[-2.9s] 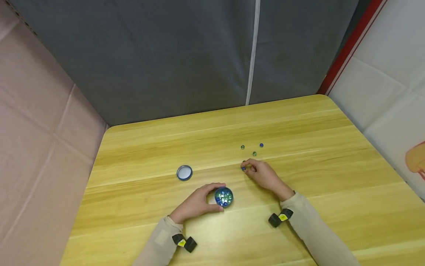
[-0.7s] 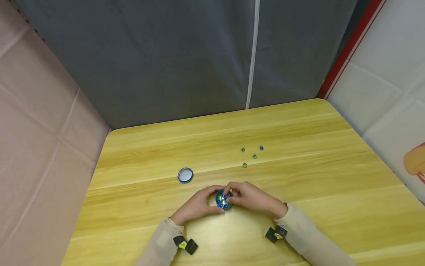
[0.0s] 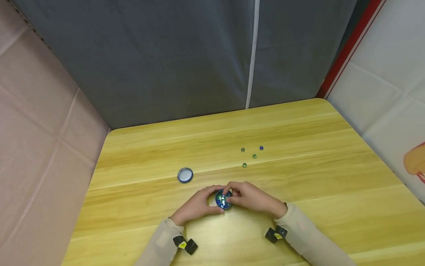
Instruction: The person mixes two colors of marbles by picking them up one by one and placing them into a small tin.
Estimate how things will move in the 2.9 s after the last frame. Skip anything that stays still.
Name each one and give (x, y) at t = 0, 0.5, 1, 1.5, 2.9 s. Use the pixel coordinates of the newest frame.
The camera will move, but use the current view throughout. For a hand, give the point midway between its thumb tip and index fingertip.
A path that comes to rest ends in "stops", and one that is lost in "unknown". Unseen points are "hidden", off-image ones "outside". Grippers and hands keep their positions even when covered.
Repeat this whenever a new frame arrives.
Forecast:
right hand: (225, 200) (228, 187) (231, 182) (238, 174) (246, 167)

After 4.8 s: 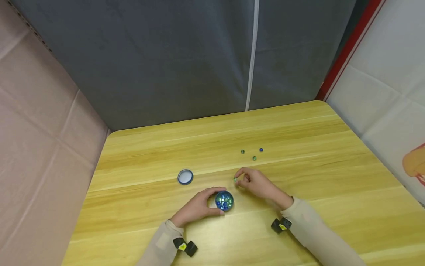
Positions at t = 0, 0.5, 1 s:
green glass marble: (236, 180) (230, 194) (229, 198)
right hand: (235, 182) (228, 198) (227, 201)

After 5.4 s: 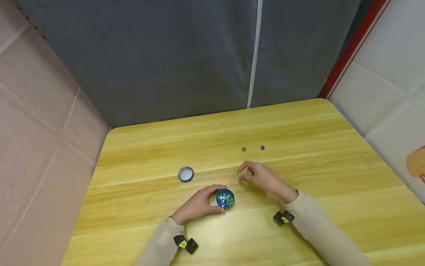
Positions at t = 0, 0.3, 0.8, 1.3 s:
green glass marble: (240, 174) (232, 185) (227, 196) hidden
right hand: (238, 177) (232, 188) (226, 199) (229, 192)

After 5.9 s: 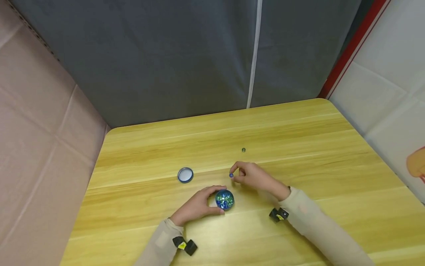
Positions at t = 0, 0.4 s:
blue glass marble: (231, 175) (227, 185)
right hand: (231, 178) (226, 189)

